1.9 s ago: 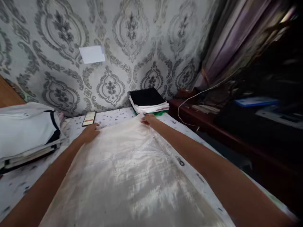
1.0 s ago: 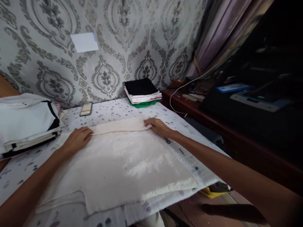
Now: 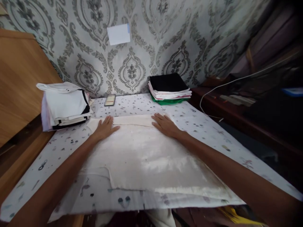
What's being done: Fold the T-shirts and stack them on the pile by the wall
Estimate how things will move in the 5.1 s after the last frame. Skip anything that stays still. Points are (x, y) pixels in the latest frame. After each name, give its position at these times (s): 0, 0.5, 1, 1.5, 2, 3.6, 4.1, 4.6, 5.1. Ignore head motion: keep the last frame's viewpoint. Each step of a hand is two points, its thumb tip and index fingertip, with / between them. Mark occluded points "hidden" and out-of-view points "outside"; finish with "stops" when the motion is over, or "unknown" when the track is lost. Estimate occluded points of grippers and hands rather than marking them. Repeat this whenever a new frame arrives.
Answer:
cream sleeveless shirt: (142, 151) (142, 149) (142, 150) (142, 151) (137, 151) (132, 143) (130, 140) (130, 138) (139, 141)
left hand: (118, 126)/(113, 118) (91, 121)/(96, 118) (90, 125)/(93, 127) (106, 126)/(107, 119) (99, 131)/(94, 123) (119, 149)/(114, 152) unknown
right hand: (153, 123)/(150, 117) (165, 125)/(158, 122) (175, 132)/(165, 128) (155, 122)/(152, 118) (152, 125)/(151, 118) (192, 131)/(190, 132) (186, 137)/(180, 132) (188, 137)/(182, 128) (161, 137)/(160, 126)

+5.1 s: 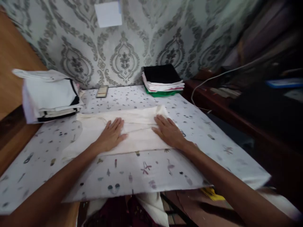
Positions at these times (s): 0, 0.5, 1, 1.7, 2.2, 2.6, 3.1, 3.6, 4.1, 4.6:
cream sleeveless shirt: (130, 131) (126, 131) (123, 133) (124, 133) (129, 132) (130, 130) (130, 129) (139, 127) (144, 128) (143, 128)
left hand: (127, 134)/(124, 120) (101, 127)/(104, 120) (69, 157)/(69, 158) (69, 151)/(62, 152) (69, 139)/(66, 142) unknown
right hand: (152, 127)/(152, 117) (153, 128)/(152, 118) (154, 127)/(153, 119) (134, 133)/(133, 129) (73, 151)/(73, 148) (73, 153)/(73, 153) (69, 151)/(70, 152) (105, 134)/(112, 137) (136, 136)/(141, 137) (138, 136)/(144, 132)

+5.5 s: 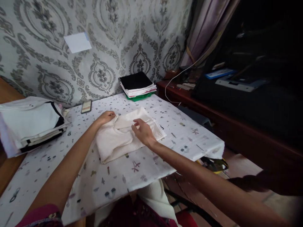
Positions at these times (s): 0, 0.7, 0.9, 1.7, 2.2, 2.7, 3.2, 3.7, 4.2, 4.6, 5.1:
left hand: (116, 116)/(115, 118) (102, 118)/(101, 122) (99, 117)/(97, 123) (107, 123)/(112, 121) (111, 123)/(115, 121) (112, 125)/(115, 121) (113, 147)/(112, 144) (101, 159)/(108, 155) (110, 159)/(111, 156) (118, 150)/(118, 140) (109, 136)/(111, 134)
right hand: (131, 127)/(131, 123) (112, 112)/(112, 113) (109, 113)/(110, 111) (116, 121)/(116, 123) (116, 134)/(118, 137) (129, 132)/(134, 140) (127, 138)/(130, 136) (123, 138)/(130, 137) (135, 142)/(134, 145) (114, 135)/(112, 130) (107, 128)/(107, 122)

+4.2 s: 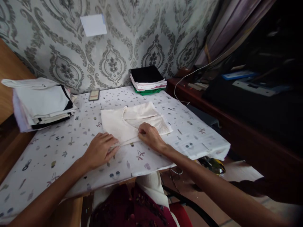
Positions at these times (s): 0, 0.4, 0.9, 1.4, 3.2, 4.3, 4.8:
cream sleeveless shirt: (133, 122) (135, 122) (136, 123) (136, 124) (151, 117) (149, 121) (152, 119)
left hand: (118, 145)/(118, 143) (125, 138)/(125, 129) (117, 124)/(119, 122) (116, 124)/(111, 115) (153, 120)/(150, 111) (145, 108)/(141, 102) (151, 129)/(144, 118)
right hand: (142, 133)/(142, 135) (123, 123)/(121, 118) (115, 117)/(115, 111) (114, 116)/(115, 111) unknown

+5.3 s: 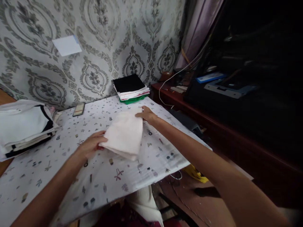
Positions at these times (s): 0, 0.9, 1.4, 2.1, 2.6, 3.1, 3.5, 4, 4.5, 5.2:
cream sleeveless shirt: (124, 133) (114, 139) (114, 138) (113, 139) (125, 94) (131, 79) (131, 80) (128, 81) stops
white T-shirt with zigzag print: (20, 105) (20, 105) (20, 105) (20, 105) (20, 105) (20, 105) (20, 105) (20, 105) (50, 116) (101, 136)
left hand: (109, 138)/(109, 133) (107, 144)/(96, 133) (95, 142)/(88, 134) (94, 137)/(91, 138) (110, 99)/(101, 91) (119, 84)/(114, 75) (113, 95)/(111, 92) (40, 118)/(38, 114) unknown
right hand: (134, 117)/(136, 111) (113, 124)/(116, 118) (128, 116)/(129, 115) (130, 129)/(129, 125) (140, 90)/(142, 89) (143, 78)/(143, 76) (128, 88)/(127, 84) (126, 94)/(125, 93) (127, 112)/(126, 113) (108, 136)/(99, 142)

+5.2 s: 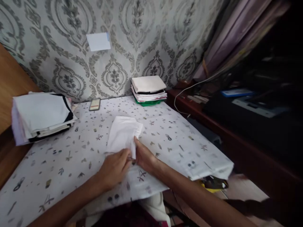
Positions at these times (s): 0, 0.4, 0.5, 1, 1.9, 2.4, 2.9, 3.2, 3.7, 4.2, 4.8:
white T-shirt with zigzag print: (123, 134) (126, 134) (127, 135) (116, 137) (116, 152) (113, 146) (123, 116) (118, 139) (119, 138) (121, 153) (126, 150)
left hand: (131, 161)/(131, 160) (128, 154)/(125, 157) (128, 153)/(125, 154) (86, 139)/(82, 138) (71, 171)/(68, 168) (44, 120)/(33, 121) (46, 131)/(36, 132) (67, 154)/(65, 156) (89, 159)/(86, 160) (78, 196)/(76, 191) (143, 116)/(145, 114)
right hand: (132, 135)/(122, 140) (131, 150)/(129, 145) (130, 153)/(128, 146) (141, 149)/(143, 144) (149, 139)/(151, 141) (174, 101)/(181, 102) (182, 111)/(183, 111) (171, 141)/(173, 140) (152, 136)/(149, 134) (180, 182)/(179, 181) (160, 137)/(161, 134)

